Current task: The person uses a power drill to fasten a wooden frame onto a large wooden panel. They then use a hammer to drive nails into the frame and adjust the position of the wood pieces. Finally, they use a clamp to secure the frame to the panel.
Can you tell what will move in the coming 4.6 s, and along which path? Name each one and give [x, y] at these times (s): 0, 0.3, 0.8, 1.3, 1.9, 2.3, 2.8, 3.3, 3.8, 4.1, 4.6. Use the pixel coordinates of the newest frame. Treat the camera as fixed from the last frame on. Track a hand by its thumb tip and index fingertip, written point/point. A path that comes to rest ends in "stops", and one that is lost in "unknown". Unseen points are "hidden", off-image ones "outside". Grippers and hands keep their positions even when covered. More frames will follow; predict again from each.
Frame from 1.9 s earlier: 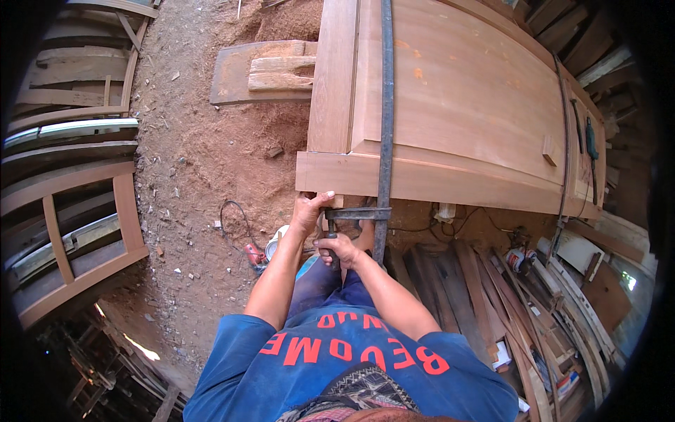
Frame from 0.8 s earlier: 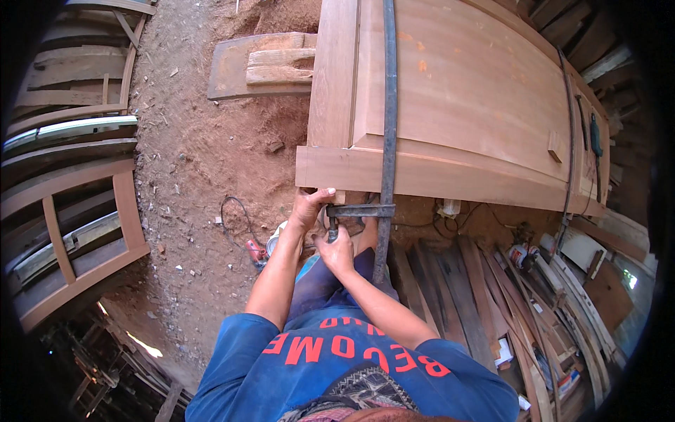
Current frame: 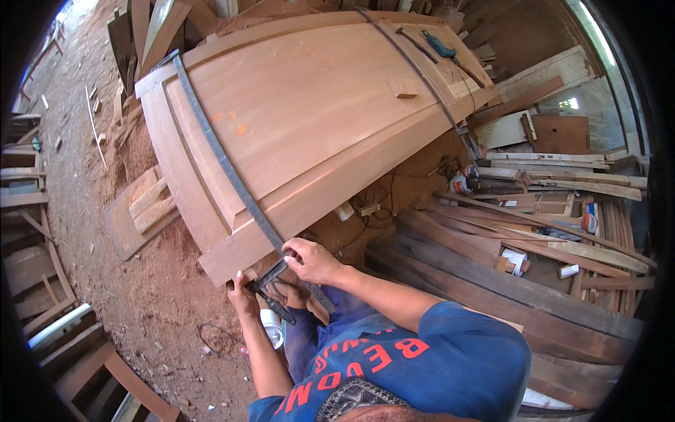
small black hammer: [416, 44] [416, 44] [416, 44] [416, 44] [283, 158] [263, 270] [263, 263] [288, 202] [228, 201] [149, 252] [178, 248]
long metal bar clamp: [232, 174] [228, 172] [208, 175] [223, 180] [239, 191] [249, 194] [247, 188] [242, 181] [241, 182] [247, 190] [255, 186]
left hand: [239, 274]/[231, 264] [236, 276]/[230, 269] [224, 292]/[223, 293] [239, 297]/[237, 310] [281, 299]/[277, 300] [280, 294]/[280, 293] [289, 293]/[288, 287] [288, 292]/[286, 291] [287, 290]/[287, 290] [279, 297]/[274, 301] [283, 292]/[281, 295]
right hand: [289, 259]/[288, 249] [357, 161]/[356, 155] [424, 65]/[427, 62] [422, 53]/[425, 52] [314, 166]/[314, 163] [289, 245]/[284, 238] [289, 240]/[283, 231] [318, 192]/[318, 185] [264, 175]/[255, 168] [159, 221]/[149, 229] [177, 228]/[176, 229]

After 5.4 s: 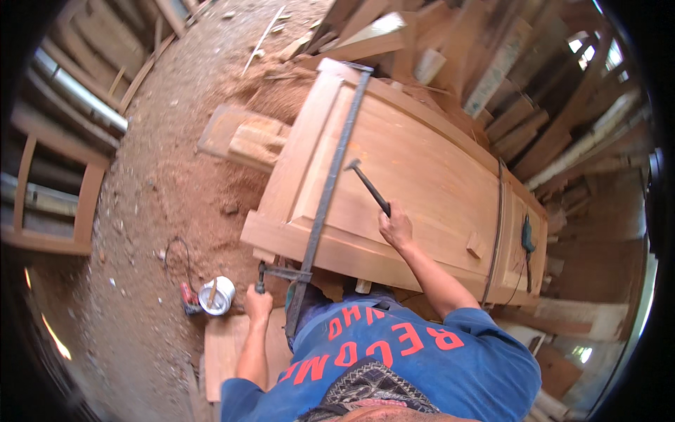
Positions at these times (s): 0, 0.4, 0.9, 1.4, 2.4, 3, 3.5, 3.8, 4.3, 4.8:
small black hammer: [370, 188] [419, 213] [426, 225] stops
hatchet with wooden handle: [528, 272] [528, 272] [528, 272] [528, 272] [527, 265] [525, 265] [523, 273] [517, 255] [408, 207] [268, 188]
long metal bar clamp: [331, 181] [305, 156] [330, 165] [330, 165] [330, 165] [330, 165] [330, 165] [330, 165] [326, 200] [326, 217]
left hand: [262, 291]/[259, 289] [239, 290]/[240, 287] [270, 316]/[265, 315] [341, 380]/[331, 383] [363, 379]/[351, 380] [350, 377]/[339, 376] [359, 386]/[352, 382] [326, 358]/[325, 353] [272, 301]/[266, 299] [274, 296]/[269, 294]
right hand: [380, 211]/[384, 207] [420, 237]/[427, 230] [506, 267]/[512, 269] [516, 268]/[524, 265] [520, 266]/[525, 267] [519, 271]/[522, 273] [525, 270]/[518, 271] [514, 249]/[509, 251] [402, 223]/[404, 216] [315, 201]/[313, 191]

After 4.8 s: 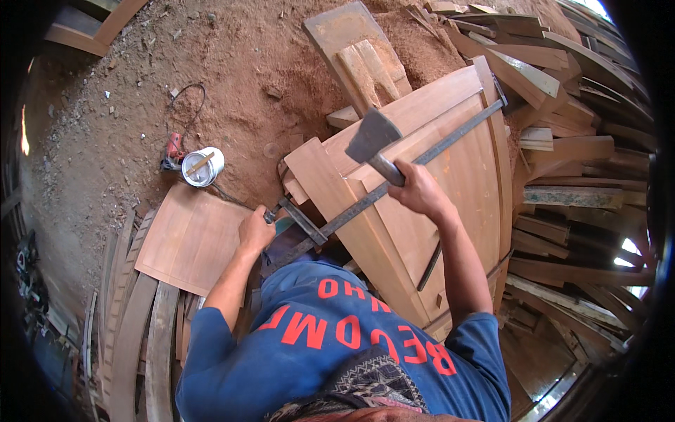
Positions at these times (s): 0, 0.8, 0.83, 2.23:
hatchet with wooden handle: [384, 161] [308, 19] [305, 20] [346, 119]
left hand: [271, 223]/[266, 215] [276, 230]/[277, 226] [276, 229]/[276, 224] [272, 225]/[270, 218]
right hand: [394, 188]/[398, 176] [349, 59]/[341, 50] [350, 78]/[344, 67] [350, 124]/[348, 119]

